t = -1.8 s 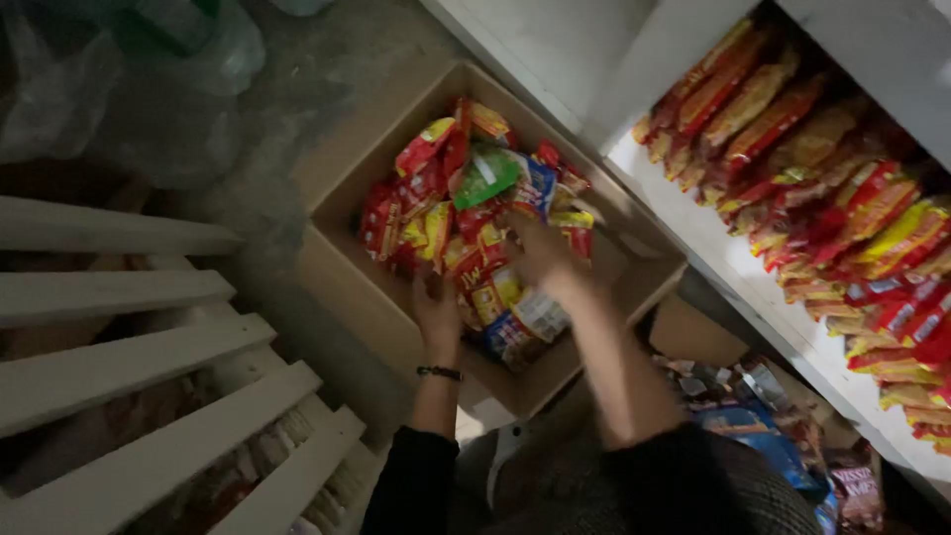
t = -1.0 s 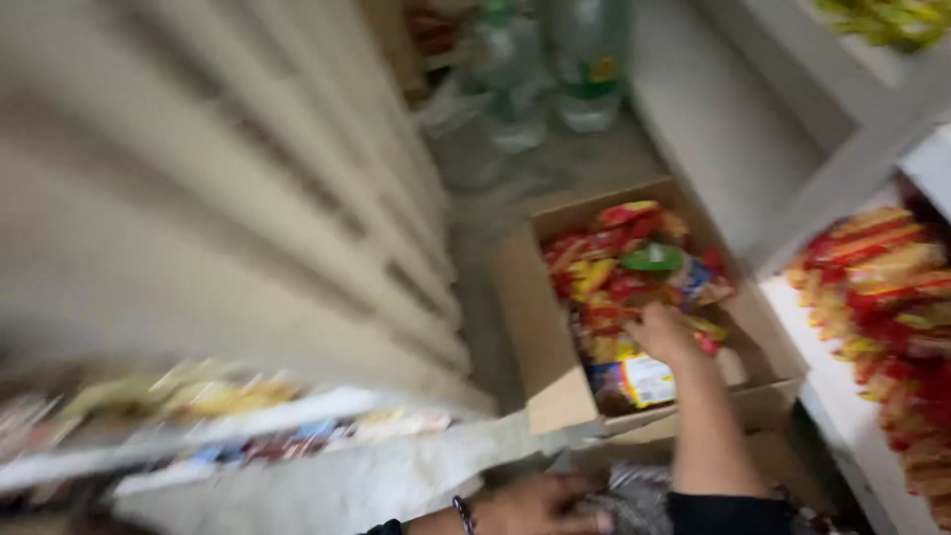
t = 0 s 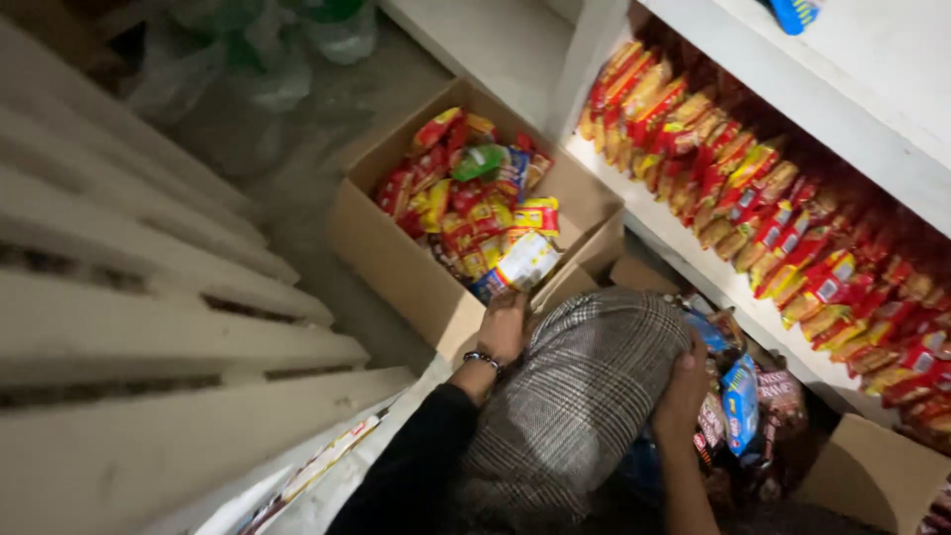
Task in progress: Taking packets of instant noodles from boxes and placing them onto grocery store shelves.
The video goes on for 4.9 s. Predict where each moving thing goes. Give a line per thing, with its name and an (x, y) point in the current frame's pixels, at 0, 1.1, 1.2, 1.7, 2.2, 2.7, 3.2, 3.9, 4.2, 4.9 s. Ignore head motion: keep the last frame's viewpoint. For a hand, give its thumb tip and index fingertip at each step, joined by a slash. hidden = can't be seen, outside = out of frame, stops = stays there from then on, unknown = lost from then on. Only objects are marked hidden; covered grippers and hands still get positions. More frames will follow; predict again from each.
open cardboard box of mixed noodle packets: (473, 220) (418, 179) (418, 179) (418, 179) (401, 171) (397, 180) (420, 206) (427, 241) (442, 234) (442, 234)
left hand: (536, 316)/(529, 294) (560, 330)/(562, 318) (561, 334)/(562, 324) (535, 295)/(537, 291) (476, 232)/(462, 201) (478, 252)/(457, 238) (511, 270)/(474, 262) (491, 356)/(491, 342) (491, 317)/(492, 318) (471, 273)/(476, 272)
right hand: (688, 354)/(689, 327) (668, 379)/(658, 365) (665, 386)/(667, 373) (676, 384)/(655, 371) (560, 371)/(558, 344) (573, 427)/(572, 412) (597, 469)/(595, 446) (661, 451)/(662, 422) (716, 371)/(707, 327) (475, 250)/(495, 228)

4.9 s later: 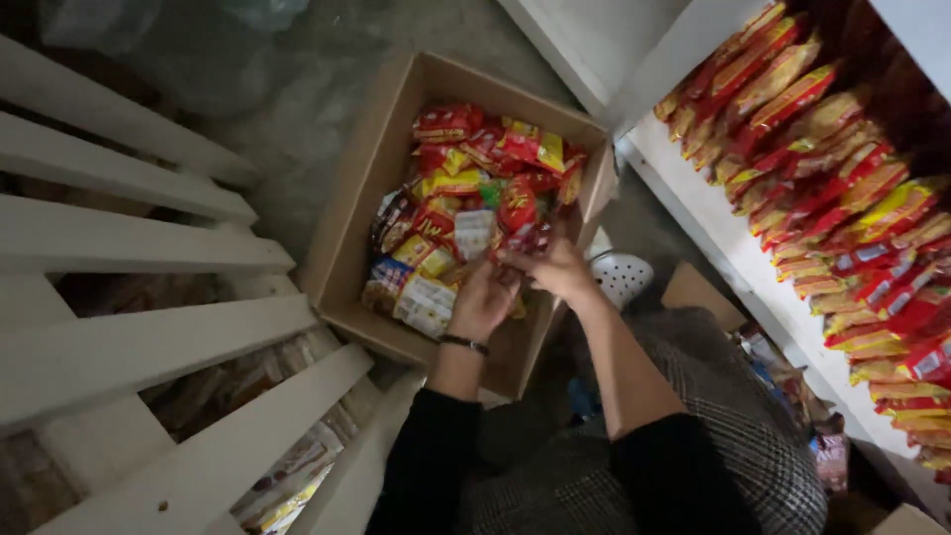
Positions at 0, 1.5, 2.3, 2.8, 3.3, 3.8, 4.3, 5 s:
bunch of red Ho-Mi noodle packets: (520, 223) (722, 287) outside (941, 383) (926, 380) (929, 380) (942, 388) (934, 311)
left hand: (491, 252)/(497, 250) (635, 231)/(664, 238) outside/(950, 344) outside/(929, 351) outside/(908, 348) outside/(922, 348) outside/(948, 359) (921, 337)/(935, 278)
right hand: (503, 248)/(529, 215) (803, 288)/(776, 255) outside outside outside outside outside (889, 351)/(947, 320)

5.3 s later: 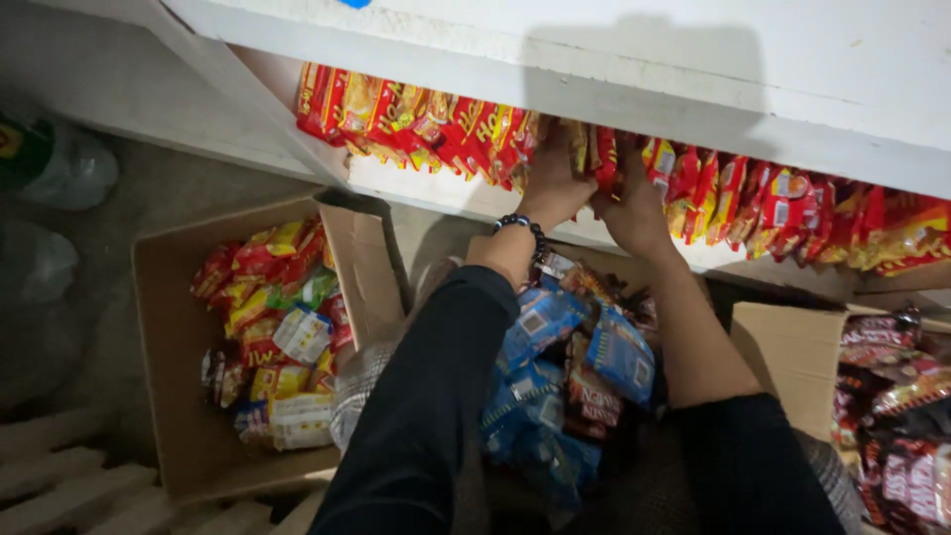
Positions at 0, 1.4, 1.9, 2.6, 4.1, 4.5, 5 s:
red instant noodle packet: hidden hidden hidden (319, 254) (281, 257) (260, 286) (578, 228)
red and yellow noodle packet: (297, 253) (297, 253) (297, 253) (301, 253) (293, 262) (297, 267) (544, 210)
left hand: (593, 174)/(579, 120) (353, 275)/(337, 242) (260, 397)/(273, 388) (263, 293)/(225, 262) (276, 287)/(279, 292) (276, 321)/(267, 312) (549, 240)/(536, 207)
right hand: (592, 197)/(611, 142) (516, 202)/(517, 187) (216, 333)/(199, 310) (347, 294)/(309, 260) (310, 257)/(314, 223) (273, 294)/(238, 253) (585, 255)/(587, 206)

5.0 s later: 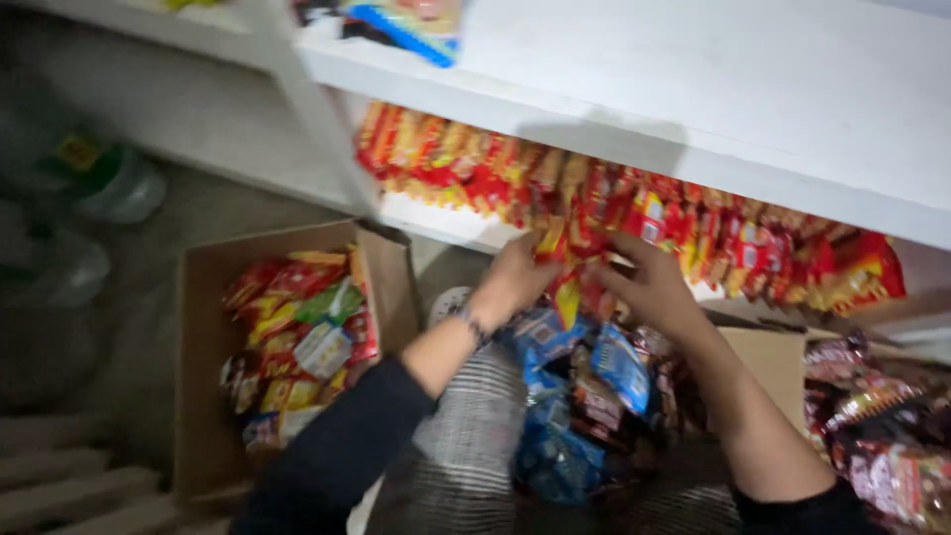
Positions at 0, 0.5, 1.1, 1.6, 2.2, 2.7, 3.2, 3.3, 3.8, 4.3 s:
red instant noodle packet: (588, 256) (658, 225) (644, 233) (633, 226) hidden hidden hidden hidden hidden hidden
red and yellow noodle packet: (557, 250) (630, 228) (622, 233) (615, 237) hidden hidden hidden hidden hidden hidden
red Ho-Mi noodle packet: hidden hidden hidden hidden hidden (398, 354) (349, 361) (319, 367) (369, 325) (332, 264)
left hand: (564, 265)/(554, 240) (642, 214)/(645, 185) (628, 210)/(633, 196) (610, 215)/(615, 178) (369, 365)/(368, 364) (392, 383)/(399, 385) (333, 366)/(340, 357) (305, 385)/(319, 368) (312, 322)/(309, 327) (316, 339)/(313, 336)
right hand: (594, 273)/(597, 238) (658, 221)/(673, 186) (634, 227)/(641, 205) (635, 236)/(667, 193) (355, 289)/(334, 275) (399, 349)/(403, 355) (368, 353)/(352, 350) (345, 349)/(334, 329) (359, 327)/(367, 312) (340, 277)/(345, 253)

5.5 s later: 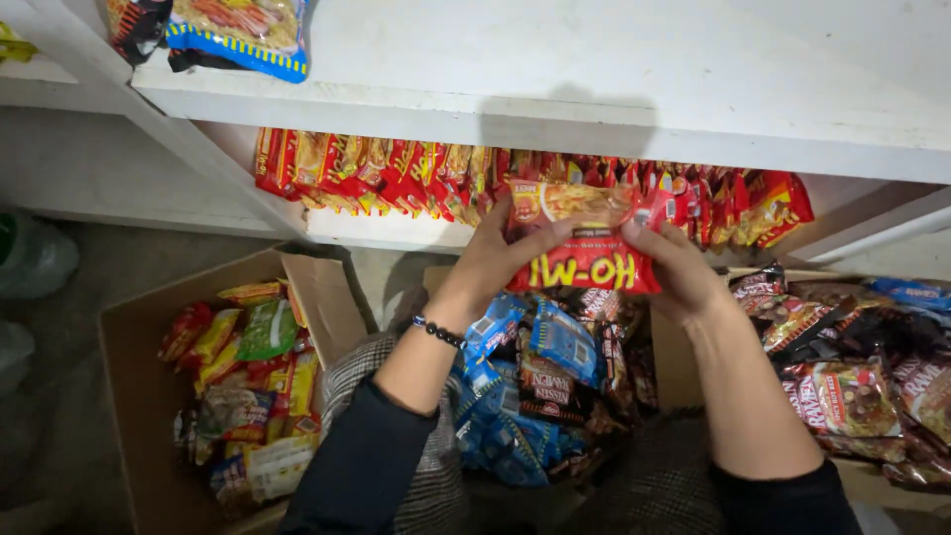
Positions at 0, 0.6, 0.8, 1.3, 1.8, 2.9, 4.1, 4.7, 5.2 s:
open cardboard box of mixed noodle packets: (235, 389) (235, 389) (235, 389) (235, 389) (235, 389) (235, 389) (214, 468) (225, 414) (225, 414)
red Ho-Mi noodle packet: (582, 238) (562, 242) (555, 252) (553, 310) (610, 212) (567, 221) hidden hidden hidden
red instant noodle packet: (582, 220) (563, 268) (557, 284) (542, 323) (589, 215) hidden hidden hidden hidden
pair of red and yellow Ho-Mi noodle packets: hidden hidden hidden hidden hidden hidden (317, 416) (317, 416) (351, 369)
green noodle packet: (267, 330) (267, 330) (267, 330) (267, 330) (267, 330) (267, 330) (267, 330) (296, 354) (270, 346)
left hand: (557, 226)/(539, 199) (555, 249)/(520, 204) (548, 257)/(516, 204) (545, 303)/(541, 262) (572, 207)/(569, 206) (576, 185)/(568, 178) (381, 464)/(364, 432) (338, 364)/(333, 357) (347, 370)/(354, 368)
right hand: (633, 227)/(609, 216) (616, 237)/(606, 193) (624, 231)/(617, 228) (582, 294)/(561, 241) (610, 211)/(619, 199) (572, 205)/(579, 188) (217, 382)/(214, 371) (362, 335)/(341, 344) (383, 331)/(384, 337)

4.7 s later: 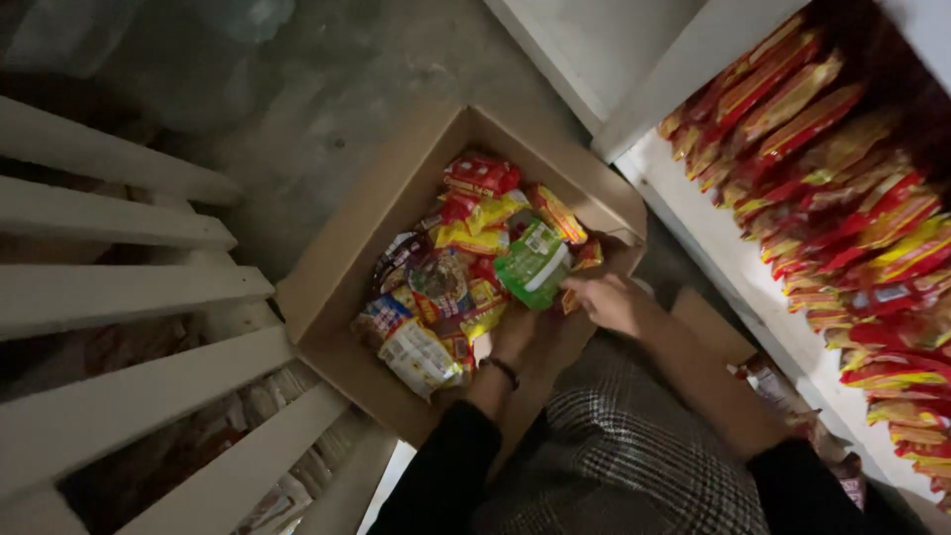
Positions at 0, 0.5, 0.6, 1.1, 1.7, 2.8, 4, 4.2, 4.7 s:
pair of red and yellow Ho-Mi noodle packets: (484, 309) (519, 292) (529, 289) (498, 301) (699, 294) outside outside outside outside
green noodle packet: (533, 265) (528, 237) stops
left hand: (542, 298)/(538, 283) (508, 282)/(511, 284) (508, 276)/(512, 276) (517, 317)/(502, 301) (660, 374)/(634, 310) (913, 513)/(932, 459) (899, 532)/(934, 463) outside (943, 435)/outside
right hand: (593, 304)/(563, 288) (581, 296)/(575, 300) (574, 294)/(564, 293) (554, 303)/(550, 304) (765, 400)/(765, 387) outside outside outside (949, 465)/outside

